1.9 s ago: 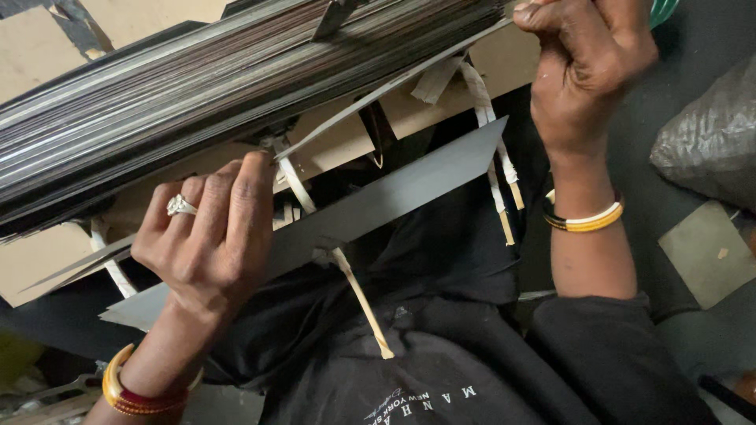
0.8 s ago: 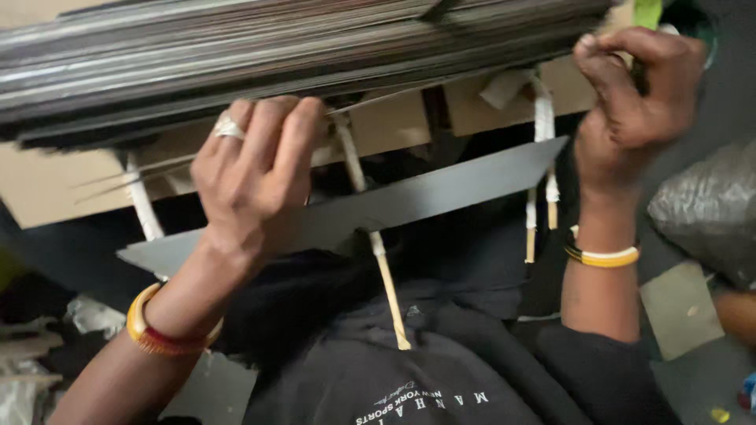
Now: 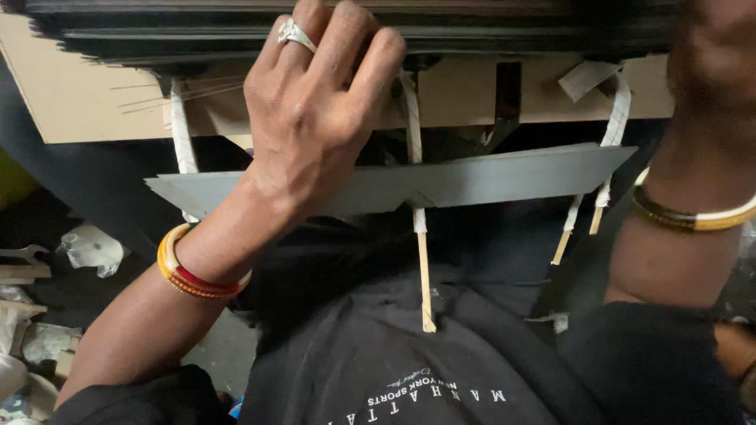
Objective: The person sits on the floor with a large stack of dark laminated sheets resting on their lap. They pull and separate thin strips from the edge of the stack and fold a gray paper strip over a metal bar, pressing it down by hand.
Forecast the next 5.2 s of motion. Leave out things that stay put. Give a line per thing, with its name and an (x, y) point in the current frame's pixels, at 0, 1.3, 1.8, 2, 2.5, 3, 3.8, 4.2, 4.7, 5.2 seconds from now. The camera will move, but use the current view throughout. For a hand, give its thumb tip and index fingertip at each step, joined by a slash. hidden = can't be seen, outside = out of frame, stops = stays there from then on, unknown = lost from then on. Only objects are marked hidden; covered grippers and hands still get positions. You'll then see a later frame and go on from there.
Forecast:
thin gray metal strips: (396, 53) (376, 69) (415, 52) (414, 58) (403, 56) (400, 60) (403, 55) hidden hidden hidden
thin gray metal strips: (408, 183) (408, 183) (408, 183) (408, 183) (408, 183) (408, 183) (408, 183) (400, 179) (413, 174) (378, 141)
knife with black taped handle: hidden (564, 85) hidden hidden hidden hidden hidden hidden outside hidden
left hand: (359, 69)/(373, 52) (359, 53)/(397, 22) (358, 62)/(384, 23) (355, 55)/(386, 19) (267, 87)/(282, 72) (262, 66)/(274, 65) (259, 71)/(268, 53) (400, 214)/(394, 149) (395, 193)/(392, 161) (137, 128)/(119, 109)
right hand: (693, 32)/(683, 12) (554, 93)/(559, 90) (577, 151)/(592, 114) unknown

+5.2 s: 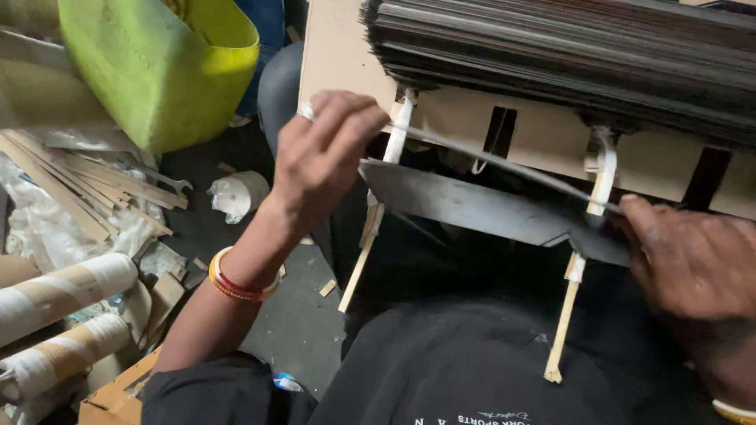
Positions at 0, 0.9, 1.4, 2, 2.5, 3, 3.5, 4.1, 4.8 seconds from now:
thin gray metal strips: (573, 192) (596, 112) (598, 113) (632, 130) (639, 140) (611, 169) (589, 126) (565, 110) (608, 114)
left hand: (377, 125)/(382, 108) (432, 128)/(441, 99) (442, 138)/(451, 88) (435, 163)/(472, 86) (437, 169)/(471, 72) (382, 129)/(383, 105) (373, 95)/(372, 71) (351, 110)/(368, 77) (391, 83)/(404, 69)
right hand: (639, 222)/(636, 198) (672, 167)/(682, 154) (683, 174)/(696, 155) (712, 200)/(716, 188) (737, 228)/(736, 226) (688, 206)/(694, 194) (671, 198)/(680, 188) (651, 170)/(659, 156) (715, 162)/(705, 144)

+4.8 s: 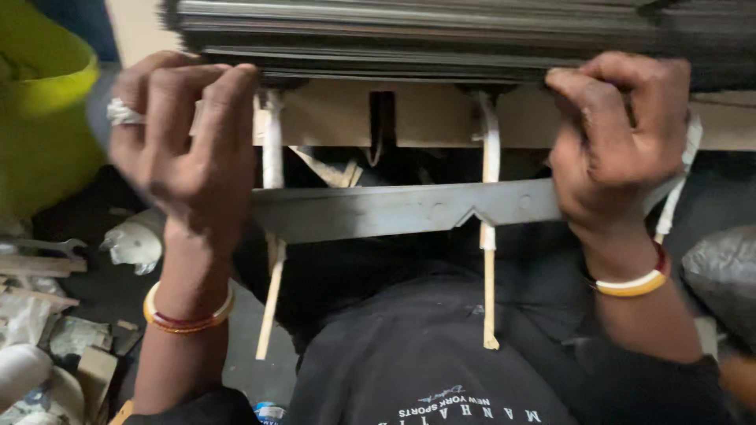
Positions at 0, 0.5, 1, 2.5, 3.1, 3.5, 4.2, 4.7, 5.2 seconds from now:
thin gray metal strips: (467, 79) (474, 80) (488, 85) (492, 86) (492, 86) (497, 91) (487, 86) (490, 82) (483, 90)
knife with black taped handle: hidden hidden hidden outside (694, 151) (694, 161) (659, 172) (690, 171) hidden
left hand: (235, 89)/(239, 71) (233, 88)/(248, 94) (365, 99)/(381, 67) (367, 74)/(377, 65) (373, 80)/(378, 68) (372, 79)/(370, 75) (355, 81)/(360, 90) (373, 73)/(368, 85) (348, 84)/(365, 59)
right hand: (575, 103)/(562, 89) (569, 97)/(567, 102) (575, 94)/(567, 100) outside/(725, 155) (657, 183)/(659, 170) (661, 185)/(660, 173) (639, 221)/(613, 197) (669, 176)/(657, 150) (740, 102)/(733, 82)

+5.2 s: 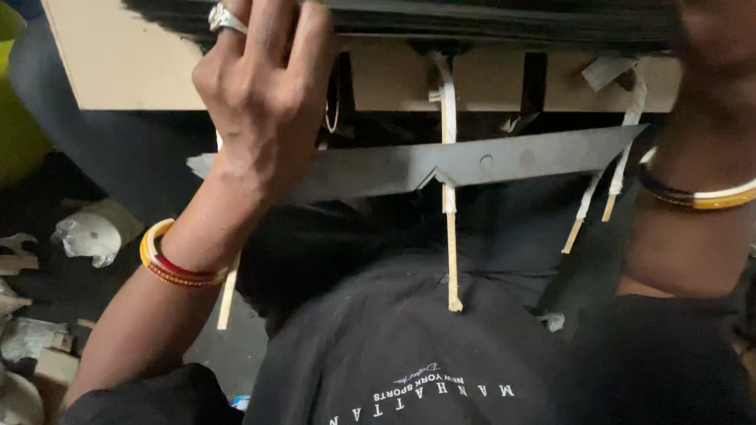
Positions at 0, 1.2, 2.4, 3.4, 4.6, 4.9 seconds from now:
thin gray metal strips: (433, 162) (433, 162) (443, 160) (488, 66) (415, 95) (423, 109)
left hand: (294, 33)/(307, 1) (298, 57)/(326, 26) (399, 193)/(424, 150) (420, 69)/(455, 47) (368, 104)/(378, 88) (370, 117)/(396, 95)
right hand: (673, 48)/(667, 28) (616, 73)/(597, 64) (467, 191)/(482, 157) (730, 58)/(723, 54) (567, 119)/(624, 73) (575, 121)/(660, 70)

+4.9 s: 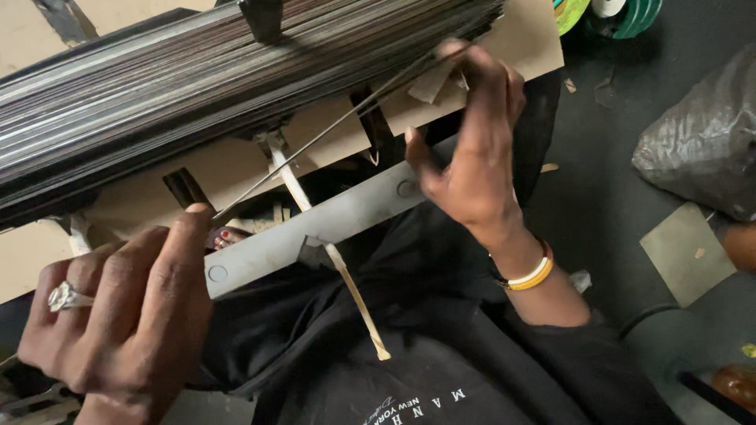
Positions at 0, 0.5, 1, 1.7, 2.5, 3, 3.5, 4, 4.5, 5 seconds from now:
thin gray metal strips: (236, 203) (246, 157) (263, 143) (280, 146) (283, 132) (268, 139) (240, 152) (246, 156) (249, 157) (255, 156)
knife with black taped handle: (262, 18) (262, 18) (262, 18) (262, 18) (262, 18) (262, 18) (391, 57) (544, 103) (536, 101) hidden
left hand: (188, 232)/(195, 208) (194, 179)/(214, 159) (208, 168)/(234, 136) (246, 159)/(259, 135) (259, 148)/(260, 126) (251, 157)/(248, 133) (217, 167)/(214, 149) (203, 182)/(219, 155) (196, 189)/(221, 161) (211, 187)/(229, 160)
right hand: (421, 131)/(458, 63) (490, 50)/(503, 13) (503, 17)/(498, 15) (543, 25)/(526, 27) (542, 24)/(530, 30) (519, 32)/(511, 7) (451, 56)/(440, 44) (538, 96)/(526, 91) (549, 91)/(536, 94) (553, 86)/(537, 87)

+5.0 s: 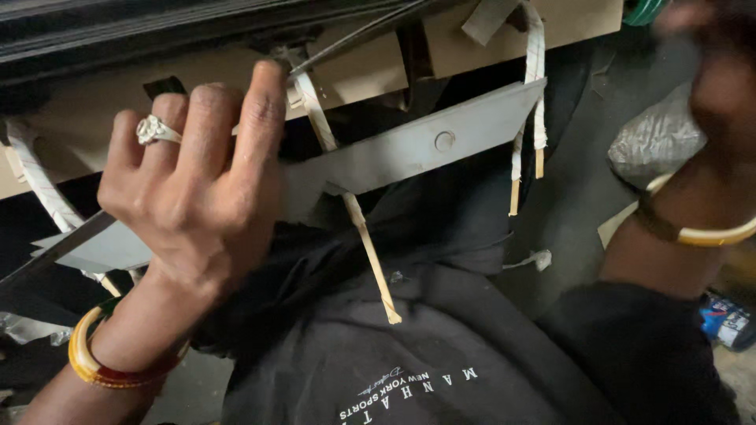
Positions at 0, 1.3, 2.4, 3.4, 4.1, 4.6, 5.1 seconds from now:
thin gray metal strips: (295, 71) (322, 42) (254, 36) (257, 38) (280, 39) (269, 45) (258, 37)
knife with black taped handle: hidden hidden (548, 68) (436, 50) hidden hidden hidden
left hand: (234, 103)/(264, 69) (269, 63)/(301, 25) (194, 49)/(201, 35) (201, 52)/(203, 2) (224, 56)/(231, 11) (67, 102)/(76, 70) (30, 105)/(40, 80)
right hand: (646, 38)/(629, 37) (745, 10)/outside (564, 41)/(556, 36) (403, 45)/(429, 29) unknown

